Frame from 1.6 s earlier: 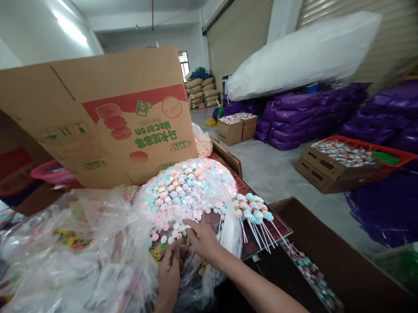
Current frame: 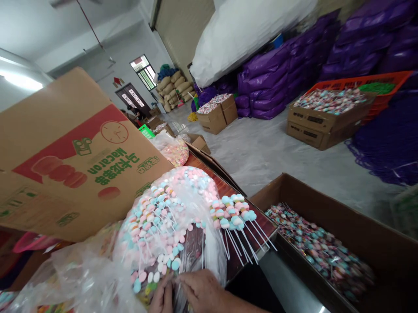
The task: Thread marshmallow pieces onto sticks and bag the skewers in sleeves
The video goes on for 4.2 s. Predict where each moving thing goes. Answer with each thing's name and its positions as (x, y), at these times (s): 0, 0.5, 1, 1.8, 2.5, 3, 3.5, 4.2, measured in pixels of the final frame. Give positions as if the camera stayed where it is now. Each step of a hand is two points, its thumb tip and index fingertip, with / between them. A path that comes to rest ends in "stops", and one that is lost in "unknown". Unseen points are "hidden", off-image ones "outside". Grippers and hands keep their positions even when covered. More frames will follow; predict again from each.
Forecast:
white skewer stick: hidden hidden hidden (200, 269) (189, 261) (179, 276) (186, 254) (189, 256)
left hand: (170, 280)/(174, 280) (169, 280)/(174, 276) (171, 280)/(176, 275) (206, 273)/(205, 279) (184, 282)/(190, 281) (165, 292)/(172, 286) (178, 305)/(190, 299) (180, 268)/(182, 258)
right hand: (182, 288)/(180, 296) (182, 286)/(179, 294) (188, 295)/(183, 296) (205, 277)/(197, 274) (184, 266)/(183, 255) (167, 279)/(168, 272) (181, 261)/(180, 254) (184, 258)/(189, 265)

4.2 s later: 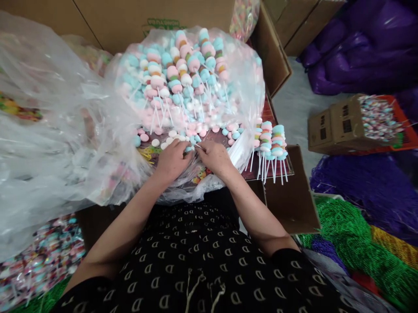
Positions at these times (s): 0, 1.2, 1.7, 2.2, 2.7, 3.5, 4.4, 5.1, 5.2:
white skewer stick: (202, 149) (206, 156) (205, 150) (195, 164) (196, 166) (192, 174) (204, 168) (193, 172) (194, 171)
blue and white marshmallow: (189, 149) (194, 152) (185, 150) (183, 148) (186, 153) (187, 159) (202, 163) (193, 171) (194, 170)
left hand: (188, 152)/(190, 146) (192, 153)/(190, 148) (187, 151)/(185, 148) (186, 151)/(181, 144) (187, 159)/(185, 149) (185, 163)/(189, 155) (171, 165)/(174, 165) (173, 160)/(170, 158) (174, 160)/(170, 158)
right hand: (197, 147)/(196, 154) (192, 154)/(194, 156) (197, 151)/(190, 144) (192, 165)/(184, 168) (194, 167)/(188, 174) (190, 181)/(189, 191) (200, 170)/(199, 179) (193, 179)/(190, 187) (193, 178)/(191, 186)

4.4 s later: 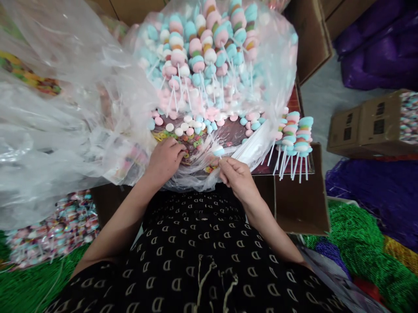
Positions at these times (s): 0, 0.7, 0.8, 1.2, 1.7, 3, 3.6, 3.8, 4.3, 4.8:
white skewer stick: (219, 156) (207, 160) (208, 159) (228, 150) (236, 146) (202, 161) (211, 159) (203, 162) (204, 162) (207, 160)
blue and white marshmallow: (218, 151) (207, 159) (208, 158) (228, 147) (236, 146) (203, 162) (211, 159) (204, 163) (205, 163) (207, 160)
red gummy ring: hidden (187, 144) (188, 145) (197, 149) (182, 143) (198, 158) (208, 154) (201, 158) (202, 160) (206, 156)
yellow gummy ring: hidden hidden hidden hidden hidden hidden hidden (188, 145) (193, 147) (204, 154)
left hand: (183, 152)/(186, 152) (187, 146)/(184, 143) (188, 146)/(184, 143) (196, 151)/(195, 148) (183, 145)/(186, 144) (199, 155)/(194, 159) (186, 154)/(186, 153) (187, 146)/(182, 145) (192, 147)/(187, 145) (199, 156)/(201, 157)
right hand: (216, 158)/(213, 168) (207, 167)/(202, 175) (208, 166)/(204, 174) (227, 155)/(218, 162) (233, 153)/(225, 161) (203, 171)/(198, 178) (212, 166)/(207, 175) (206, 172)/(201, 178) (206, 172)/(201, 179) (205, 166)/(202, 175)

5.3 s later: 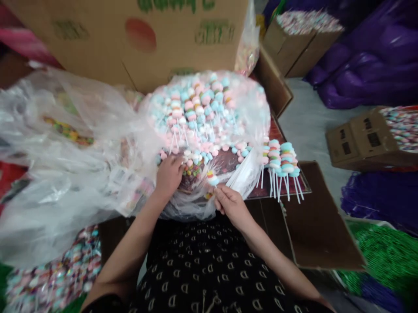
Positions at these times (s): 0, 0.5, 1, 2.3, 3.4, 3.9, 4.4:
white skewer stick: (213, 180) (212, 175) (211, 172) (201, 168) (204, 191) stops
blue and white marshmallow: (213, 180) (212, 175) (208, 162) (200, 166) (206, 192) stops
red gummy ring: (211, 176) (210, 172) hidden hidden (202, 188) stops
yellow gummy ring: (210, 174) (209, 169) hidden hidden (200, 186) stops
left hand: (182, 167)/(185, 162) (185, 164)/(185, 163) (203, 178)/(202, 174) (201, 173)/(190, 166) (193, 173)/(190, 170) (192, 178)/(190, 173) (195, 181)/(197, 177)
right hand: (213, 189)/(213, 201) (212, 179)/(213, 192) (202, 175)/(203, 179) (201, 180)/(197, 176) (206, 200)/(210, 211) (203, 199)/(201, 209) (202, 201)/(196, 210)

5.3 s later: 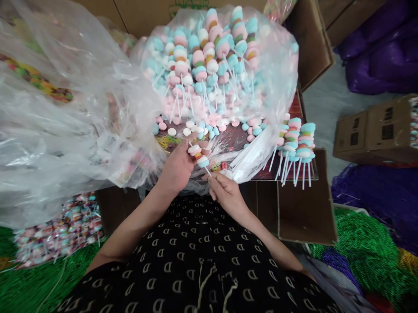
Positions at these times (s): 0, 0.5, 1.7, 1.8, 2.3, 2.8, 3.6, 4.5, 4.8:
white skewer stick: (202, 162) (210, 165) (205, 164) (205, 164) (204, 165) (216, 160) (204, 165) (204, 166) (209, 160)
blue and white marshmallow: (203, 162) (211, 168) (207, 166) (207, 167) (206, 167) (217, 161) (205, 167) (206, 169) (210, 162)
red gummy ring: (200, 157) hidden (204, 162) (204, 162) (203, 163) (215, 157) (202, 163) (204, 164) (208, 158)
yellow gummy ring: (199, 156) hidden (203, 160) (203, 160) (202, 161) (213, 155) (201, 161) (203, 162) (207, 157)
pink and white marshmallow: (195, 150) (207, 157) (200, 156) (200, 156) (199, 157) (212, 152) (198, 157) (202, 158) (205, 153)
green gummy ring: hidden hidden (192, 144) (192, 145) (192, 146) (208, 146) (195, 152) (200, 152) (203, 148)
yellow-green gummy ring: hidden hidden hidden hidden hidden (187, 141) (190, 144) (198, 145) (201, 145)
left hand: (189, 138)/(197, 137) (208, 148)/(212, 159) (191, 145)/(189, 145) (190, 144)/(188, 144) (191, 145)/(189, 145) (186, 144)/(190, 141) (190, 142)/(185, 143) (196, 141)/(203, 152) (197, 141)/(203, 142)
right hand: (208, 176)/(201, 182) (208, 177)/(208, 187) (210, 178)/(203, 183) (210, 178)/(203, 183) (208, 179)/(203, 184) (216, 172)/(211, 179) (207, 178)/(202, 184) (205, 177)/(202, 186) (210, 170)/(207, 178)

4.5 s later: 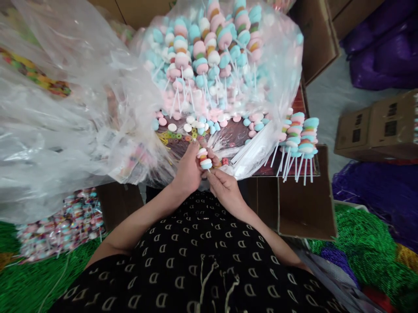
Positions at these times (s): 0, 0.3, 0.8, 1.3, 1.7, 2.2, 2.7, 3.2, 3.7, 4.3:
white skewer stick: (205, 162) (210, 155) (233, 146) (232, 148) (229, 139) (224, 135) (218, 137) (218, 137) (225, 145) (216, 162)
blue and white marshmallow: (206, 164) (211, 157) (234, 147) (233, 150) (230, 142) (224, 137) (218, 140) (219, 140) (226, 147) (218, 165)
red gummy ring: (204, 159) (209, 154) (233, 142) (232, 145) (229, 136) (223, 131) (216, 134) (218, 134) (224, 141) (215, 160)
yellow gummy ring: (204, 157) (208, 152) (232, 139) (231, 142) (228, 133) (222, 128) (215, 132) (217, 131) (224, 139) (213, 157)
pink and white marshmallow: (202, 153) (206, 148) (231, 134) (230, 137) (227, 128) (221, 123) (213, 127) (215, 126) (222, 133) (210, 153)
green gummy ring: (201, 147) (203, 143) (230, 129) (228, 130) (226, 122) (219, 116) (210, 121) (213, 120) (220, 127) (206, 148)
yellow-green gummy ring: (199, 140) (202, 140) (230, 126) (228, 127) (225, 119) (219, 114) (209, 118) (211, 117) (219, 124) (205, 145)
blue and white marshmallow: hidden hidden hidden hidden hidden (214, 148) (210, 146) (210, 147) (203, 147) (201, 140)
left hand: (197, 136)/(204, 148) (198, 136)/(204, 137) (186, 133)/(187, 130) (199, 132)/(199, 128) (195, 133)/(199, 132) (211, 143)/(215, 141) (216, 144)/(221, 135) (214, 146)/(216, 130) (205, 142)/(209, 131) (195, 129)/(207, 130)
right hand: (205, 172)/(203, 182) (211, 165)/(208, 173) (230, 157)/(223, 160) (229, 159)/(222, 162) (222, 150)/(218, 148) (216, 147)/(215, 148) (212, 149)/(213, 146) (213, 149)/(211, 146) (224, 156)/(216, 163) (217, 172)/(209, 177)

